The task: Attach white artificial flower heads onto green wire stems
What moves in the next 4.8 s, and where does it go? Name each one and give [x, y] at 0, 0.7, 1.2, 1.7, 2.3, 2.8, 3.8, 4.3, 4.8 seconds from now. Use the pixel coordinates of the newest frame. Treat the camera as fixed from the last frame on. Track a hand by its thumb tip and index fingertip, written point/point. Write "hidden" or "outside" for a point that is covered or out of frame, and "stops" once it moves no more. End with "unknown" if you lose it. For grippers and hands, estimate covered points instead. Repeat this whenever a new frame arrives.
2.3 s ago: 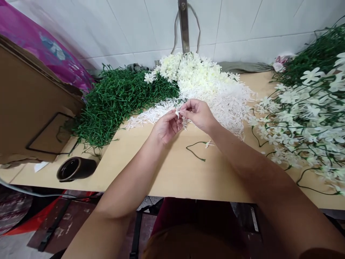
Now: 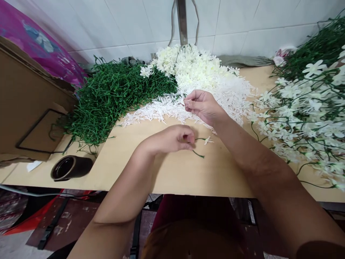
green wire stem with a white flower on one end: [191, 146] [177, 125] [173, 124] [174, 124] [174, 125] [176, 124] [177, 128] [178, 130] [179, 126]
small white flower head: [186, 103] [184, 108] [183, 110] [182, 111] [179, 112] [179, 113] [179, 118] [180, 118] [181, 115]
left hand: [195, 150]/[193, 148] [186, 112]/[181, 123] [178, 110]/[172, 117] [178, 110]/[168, 119] [176, 110]/[168, 121] [178, 111]/[171, 122] [181, 115]/[171, 123] [183, 116]/[173, 123] [181, 108]/[176, 120]
right hand: [178, 103]/[188, 102] [178, 106]/[188, 104] [178, 110]/[186, 108] [177, 110]/[185, 110] [175, 112]/[183, 110] [172, 114]/[182, 113] [174, 117]/[182, 118] [174, 120]/[183, 120] [178, 115]/[185, 116]

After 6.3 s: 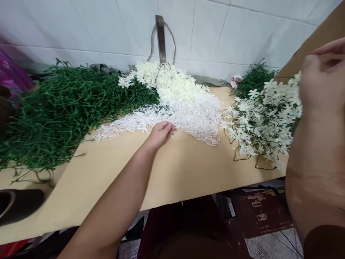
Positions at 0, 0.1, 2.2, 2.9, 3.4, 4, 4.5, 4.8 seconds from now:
thin white plastic stamen: hidden hidden hidden [169, 118] [169, 110] [145, 93] [113, 86] [121, 83]
left hand: [177, 122]/[174, 130] [176, 123]/[174, 131] [172, 121]/[172, 118] [166, 117]/[166, 122] [159, 122]/[161, 117] [162, 124]/[168, 122] [165, 125]/[166, 126] [163, 126]/[167, 126]

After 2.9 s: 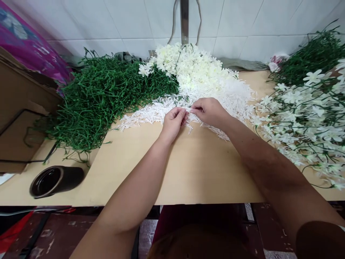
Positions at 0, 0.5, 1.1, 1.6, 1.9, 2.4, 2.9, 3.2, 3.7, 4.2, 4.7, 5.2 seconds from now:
thin white plastic stamen: [189, 109] [190, 101] [165, 81] [134, 74] [141, 70] [177, 66] [185, 106] [184, 109] hidden hidden hidden hidden
heap of cream flower heads: [192, 68] [192, 68] [192, 68] [192, 68] [192, 68] [192, 68] [192, 68] [192, 68] [189, 68] [188, 69] [189, 74] [189, 74]
left hand: [186, 108]/[186, 114] [178, 114]/[180, 109] [181, 116]/[187, 115] [184, 117]/[186, 119] [182, 118]/[186, 119] [181, 116]/[187, 115] [183, 108]/[184, 108] [182, 111]/[183, 112] [183, 114]/[187, 114] [183, 113]/[186, 113] [182, 111]/[185, 111] [203, 115]/[198, 118]
right hand: [192, 111]/[195, 116] [190, 100]/[189, 104] [166, 81]/[166, 84] [138, 75]/[138, 78] [144, 72]/[145, 76] [178, 69]/[178, 73] [188, 104]/[191, 106] [185, 107]/[188, 109] [193, 75]/[205, 62] [194, 67]/[195, 50] [188, 88]/[188, 70] [198, 126]/[200, 121]

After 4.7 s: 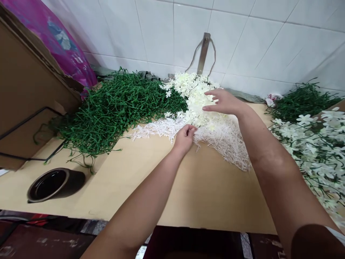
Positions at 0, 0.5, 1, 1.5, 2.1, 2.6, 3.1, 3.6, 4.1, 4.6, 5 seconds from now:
thin white plastic stamen: hidden hidden [210, 138] [212, 134] [215, 128] [214, 126] [201, 133] hidden hidden hidden hidden
small white flower head: hidden hidden hidden hidden [208, 132] [200, 130] [195, 133] [197, 134] [198, 133] [203, 131] [202, 131]
left hand: [193, 130]/[196, 131] [214, 137]/[210, 139] [209, 135]/[209, 142] [215, 153]/[217, 158] [207, 131]/[202, 132] [199, 129]/[196, 132] [197, 132]/[197, 136] [197, 134]/[197, 137] [201, 133]/[200, 136] [205, 131]/[199, 132] [204, 132]/[199, 134]
right hand: [202, 111]/[203, 98] [209, 147]/[211, 142] [210, 138]/[211, 140] [198, 128]/[198, 131] [206, 129]/[212, 128] [210, 125]/[213, 126] [195, 134]/[199, 133] [200, 134]/[200, 136] [200, 134]/[201, 136] [202, 132]/[206, 130] [199, 135]/[204, 128]

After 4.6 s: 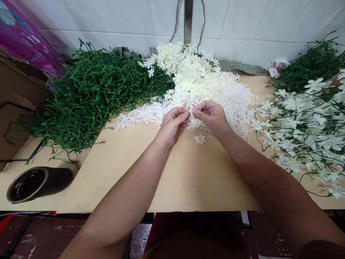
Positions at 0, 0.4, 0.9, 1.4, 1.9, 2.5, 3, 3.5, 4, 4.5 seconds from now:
right hand: [187, 112]/[194, 111] [186, 116]/[192, 108] [190, 113]/[195, 111] [187, 113]/[195, 111] [191, 113]/[194, 114] [192, 114]/[193, 115] [187, 114]/[190, 114] [187, 111]/[193, 112] [184, 119]/[191, 113] [183, 116]/[191, 114]

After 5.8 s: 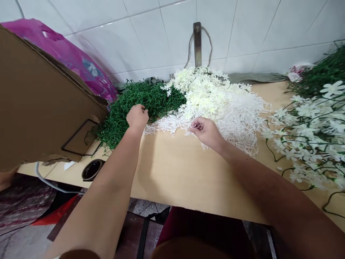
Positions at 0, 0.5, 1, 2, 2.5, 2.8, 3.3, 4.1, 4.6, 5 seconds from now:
small white flower head: [190, 129] [186, 135] [181, 154] [194, 130] [192, 132] [192, 133] [191, 133] [189, 137] [188, 134] [189, 133]
green wire stem: hidden hidden [137, 85] [186, 137] [185, 143] [186, 144] [185, 145] [182, 147] stops
right hand: [189, 129]/[192, 128] [180, 136]/[188, 133] [179, 157]/[182, 152] [192, 130]/[196, 129] [190, 132]/[195, 131] [188, 133]/[195, 132] [185, 137]/[193, 133] [184, 140]/[192, 136] [184, 136]/[193, 134] [186, 135]/[193, 133]

